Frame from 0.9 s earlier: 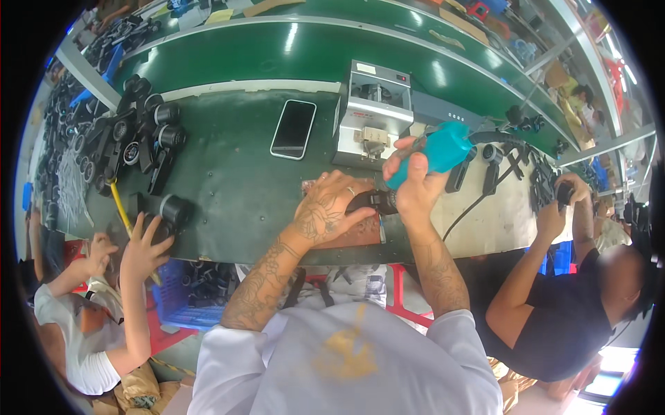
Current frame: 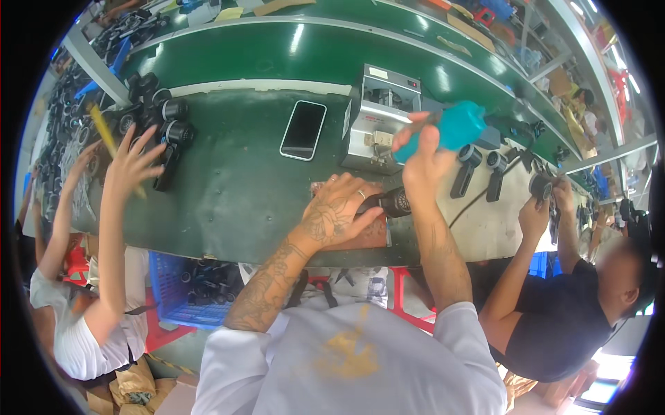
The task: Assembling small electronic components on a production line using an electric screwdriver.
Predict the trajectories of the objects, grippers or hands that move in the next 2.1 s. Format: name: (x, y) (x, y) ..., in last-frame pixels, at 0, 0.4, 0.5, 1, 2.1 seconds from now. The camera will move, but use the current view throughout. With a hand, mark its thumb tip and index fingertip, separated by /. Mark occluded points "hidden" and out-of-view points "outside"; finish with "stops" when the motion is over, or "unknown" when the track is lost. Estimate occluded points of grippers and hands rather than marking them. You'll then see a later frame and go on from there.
teal electric screwdriver: (447, 130) (430, 124) (444, 140) (449, 178) (444, 187)
left hand: (376, 210)/(379, 191) (374, 208)/(376, 191) (373, 207)/(376, 190) (373, 207)/(378, 191) (361, 218)/(376, 193)
right hand: (427, 123)/(411, 120) (414, 123)/(399, 123) (425, 138)/(409, 135) (435, 182)/(412, 168) (431, 194)/(409, 183)

